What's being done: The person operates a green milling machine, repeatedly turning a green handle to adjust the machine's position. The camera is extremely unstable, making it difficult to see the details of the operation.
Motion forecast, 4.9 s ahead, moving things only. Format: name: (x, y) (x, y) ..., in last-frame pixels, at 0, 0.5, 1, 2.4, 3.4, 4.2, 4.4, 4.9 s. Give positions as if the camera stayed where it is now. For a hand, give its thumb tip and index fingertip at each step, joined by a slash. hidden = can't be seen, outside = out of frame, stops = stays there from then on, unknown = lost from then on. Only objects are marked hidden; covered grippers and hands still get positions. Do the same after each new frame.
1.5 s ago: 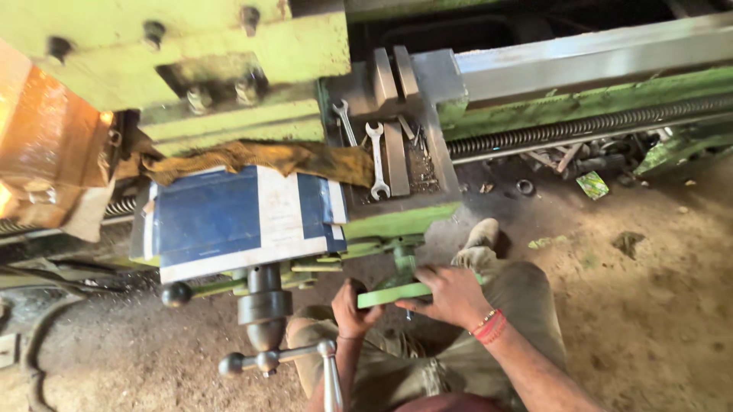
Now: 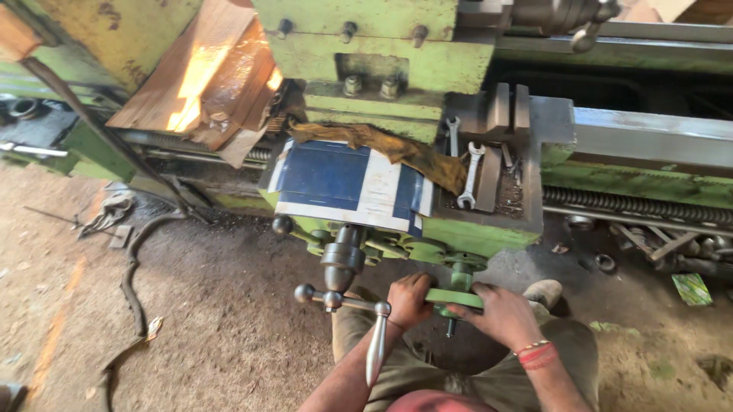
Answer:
left hand: (430, 298)/(433, 285) (436, 287)/(433, 273) (435, 293)/(433, 275) (428, 296)/(423, 280) (413, 298)/(413, 291) (394, 265)/(401, 279) (398, 257)/(412, 276) (405, 256)/(401, 270)
right hand: (452, 309)/(476, 292) (488, 315)/(460, 293) (475, 302)/(491, 290) (465, 306)/(484, 292) (446, 315)/(473, 299) (446, 313)/(475, 300) stops

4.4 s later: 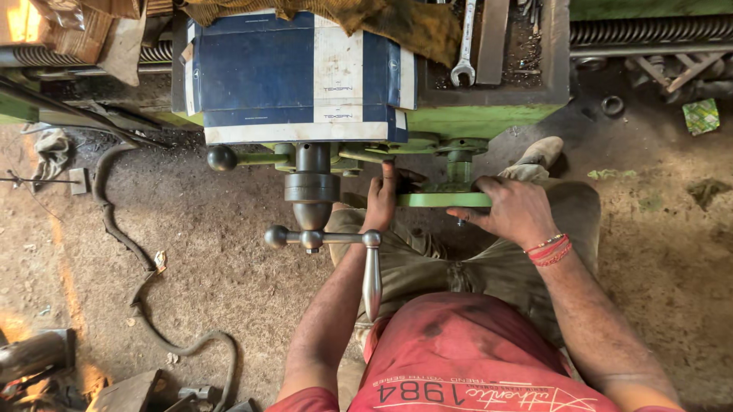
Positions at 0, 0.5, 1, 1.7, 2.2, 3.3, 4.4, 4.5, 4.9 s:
green handwheel: (452, 200) (453, 198) (452, 197) (454, 198) (462, 199) (465, 203) (468, 198) (474, 198) (474, 196)
left hand: (387, 158)/(407, 174) (395, 155)/(394, 168) (394, 153)/(395, 168) (396, 153)/(398, 174) (394, 155)/(398, 175) (385, 155)/(401, 172) (436, 196)/(425, 188) stops
right hand: (451, 213)/(482, 191) (450, 210)/(481, 189) (447, 210)/(479, 188) (444, 210)/(474, 185) (443, 213)/(476, 193) (433, 217)/(467, 195) (477, 214)/(491, 182) (497, 210)/(508, 180) (500, 205)/(511, 184)

